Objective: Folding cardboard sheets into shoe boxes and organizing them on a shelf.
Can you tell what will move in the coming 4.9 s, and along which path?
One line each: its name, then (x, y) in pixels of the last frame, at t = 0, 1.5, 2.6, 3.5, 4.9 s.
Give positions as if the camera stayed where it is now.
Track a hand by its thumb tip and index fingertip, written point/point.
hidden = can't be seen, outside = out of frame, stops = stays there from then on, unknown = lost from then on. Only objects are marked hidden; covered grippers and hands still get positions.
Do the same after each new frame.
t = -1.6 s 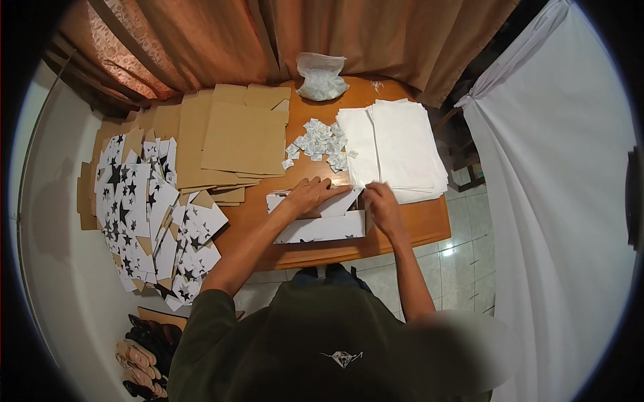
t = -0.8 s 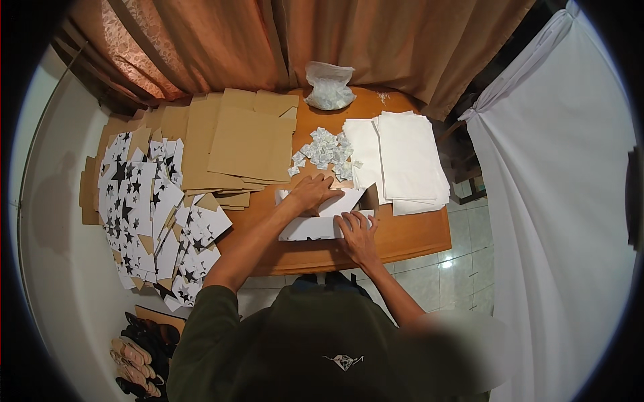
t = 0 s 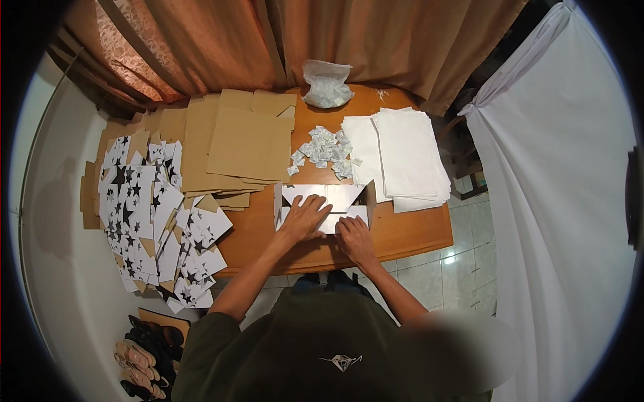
left hand: (322, 232)/(330, 208) (324, 210)/(331, 190) (323, 215)/(322, 201) (323, 215)/(319, 208) (331, 236)/(329, 205)
right hand: (338, 236)/(339, 224) (333, 235)/(336, 217) (334, 233)/(335, 211) (358, 208)/(370, 197) (341, 206)/(347, 180)

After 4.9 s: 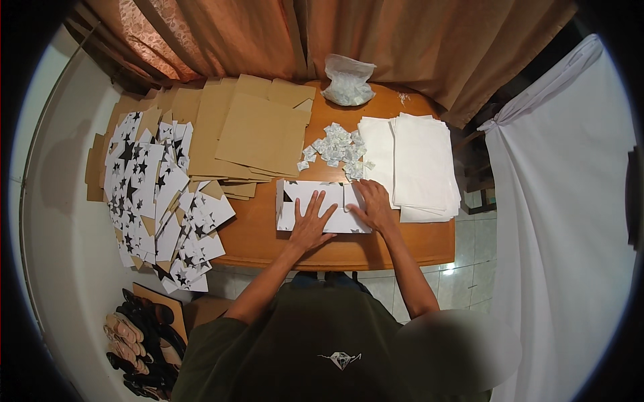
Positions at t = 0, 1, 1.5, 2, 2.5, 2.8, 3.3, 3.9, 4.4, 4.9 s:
star-patterned cardboard shoe box: (327, 206) (323, 205) (320, 205) (323, 206) (323, 205) (322, 205) (325, 204) (324, 211) (327, 171) (321, 187)
left hand: (333, 236)/(336, 205) (329, 236)/(333, 206) (282, 201)/(277, 189) (300, 203)/(304, 186) (301, 199)/(307, 186) (301, 200)/(307, 188) (313, 235)/(306, 199) (290, 206)/(270, 190) (267, 195)/(256, 180) (282, 217)/(267, 199)
right hand: (347, 208)/(357, 183) (343, 212)/(351, 190) (336, 225)/(351, 196) (310, 233)/(310, 212) (312, 233)/(310, 212) (313, 234)/(310, 211) (312, 231)/(315, 206) (360, 198)/(375, 196) (391, 182)/(396, 176) (363, 216)/(376, 201)

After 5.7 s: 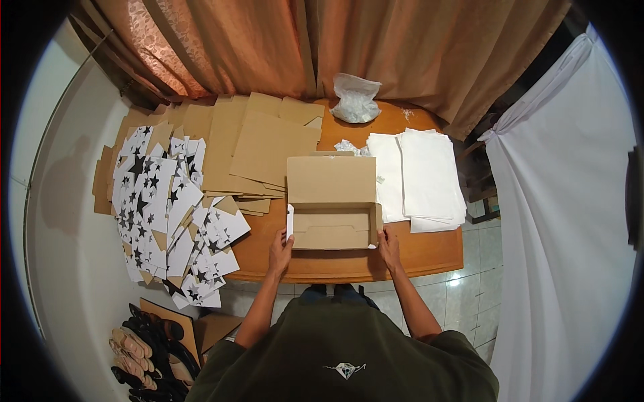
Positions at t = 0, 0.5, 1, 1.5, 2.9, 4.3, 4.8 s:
white tissue paper sheet: (432, 176) (432, 176) (432, 176) (432, 176) (432, 176) (428, 177) (428, 163)
left hand: (292, 236)/(288, 227) (285, 233)/(286, 228) (291, 231)/(292, 220) (297, 236)/(291, 222) (406, 192)/(396, 185) (403, 185)/(394, 180) (383, 157)/(362, 146)
right hand: (380, 230)/(380, 226) (369, 231)/(374, 220) (374, 229)/(375, 220) (362, 235)/(377, 219) (438, 200)/(444, 193) (454, 184)/(455, 182) (455, 171)/(452, 166)

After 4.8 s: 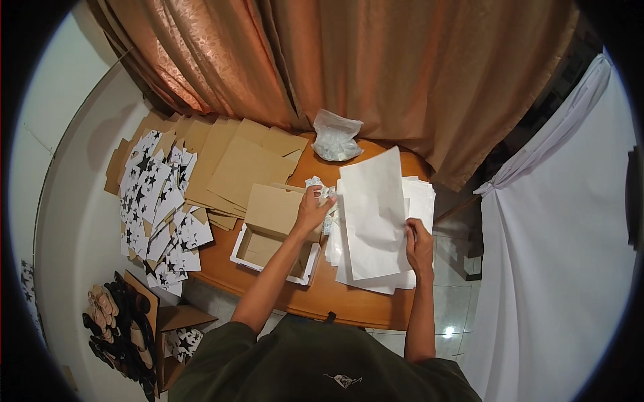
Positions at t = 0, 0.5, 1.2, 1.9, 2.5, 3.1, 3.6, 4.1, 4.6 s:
white tissue paper sheet: (374, 215) (323, 224) (273, 228) (273, 240) (270, 244) (282, 258) (287, 263) stops
left hand: (337, 201)/(321, 187) (292, 194)/(295, 192) (241, 225)/(244, 218) (233, 242)/(231, 238) (245, 246)/(245, 236) (269, 258)/(279, 246) (273, 258)/(284, 245) (267, 261)/(284, 247) (268, 264)/(282, 248)
right hand: (410, 228)/(409, 222) (360, 236)/(362, 231) (317, 263)/(332, 264) (326, 249)/(330, 250) (309, 252)/(317, 242) (289, 265)/(299, 249) (301, 264)/(302, 252) (305, 263)/(304, 251) (307, 265)/(304, 253)

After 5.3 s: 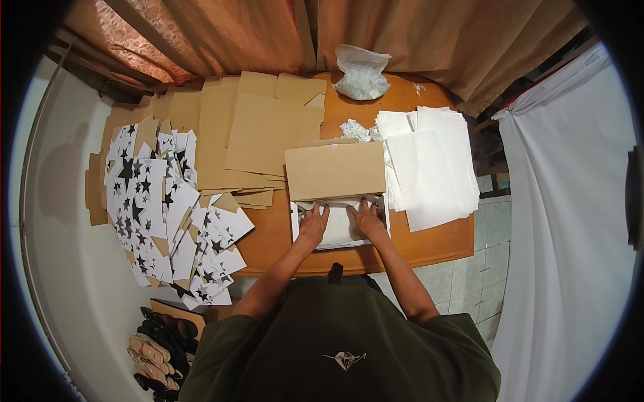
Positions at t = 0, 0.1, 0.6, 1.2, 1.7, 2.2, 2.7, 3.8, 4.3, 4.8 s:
star-patterned cardboard shoe box: (337, 199) (337, 199) (337, 199) (332, 198) (317, 198) (301, 202) stops
white tissue paper sheet: (339, 224) (337, 223) (336, 220) (304, 231) stops
small silica gel packet: hidden hidden hidden hidden hidden hidden (378, 187) (375, 173) (312, 222) (300, 227)
left hand: (315, 229)/(325, 206) (317, 229)/(324, 207) (319, 224)/(322, 207) (328, 250)/(321, 232) (278, 223)/(272, 211) (273, 229)/(263, 216) (372, 191)/(366, 183) (366, 176)/(367, 174) (308, 223)/(308, 221) (295, 217)/(290, 207)
right hand: (355, 222)/(348, 207) (351, 226)/(347, 206) (348, 227)/(347, 207) (377, 214)/(377, 200) (365, 212)/(367, 200) (351, 215)/(354, 203) (384, 193)/(387, 185) (374, 178)/(375, 172) (317, 218)/(317, 214) (315, 217)/(318, 210)

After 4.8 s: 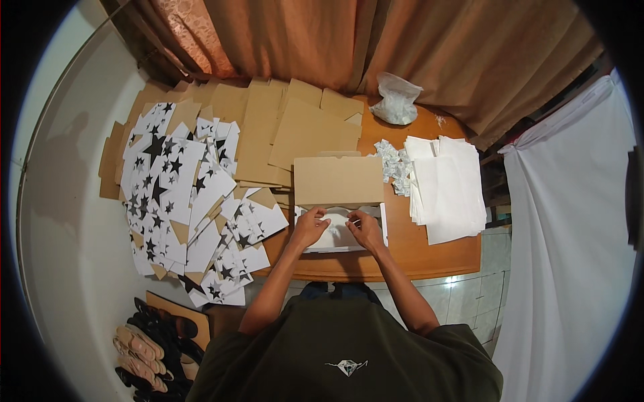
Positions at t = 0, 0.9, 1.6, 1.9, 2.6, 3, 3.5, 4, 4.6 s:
star-patterned cardboard shoe box: (339, 205) (337, 206) (342, 217) (348, 231) (343, 230) (341, 227) (348, 233) (343, 229) (342, 228)
left hand: (329, 221)/(324, 211) (332, 163)/(332, 153) (338, 190)/(340, 184) (338, 227)/(340, 215) (319, 261)/(321, 250) (318, 257)/(321, 248) (319, 250)/(320, 238) (330, 250)/(332, 239) (328, 246)/(332, 240)
right hand: (348, 222)/(350, 217) (353, 164)/(356, 152) (364, 189)/(364, 184) (365, 222)/(363, 216) (358, 257)/(357, 248) (359, 258)/(356, 247) (369, 251)/(372, 240) (354, 247)/(353, 238) (353, 247)/(352, 242)

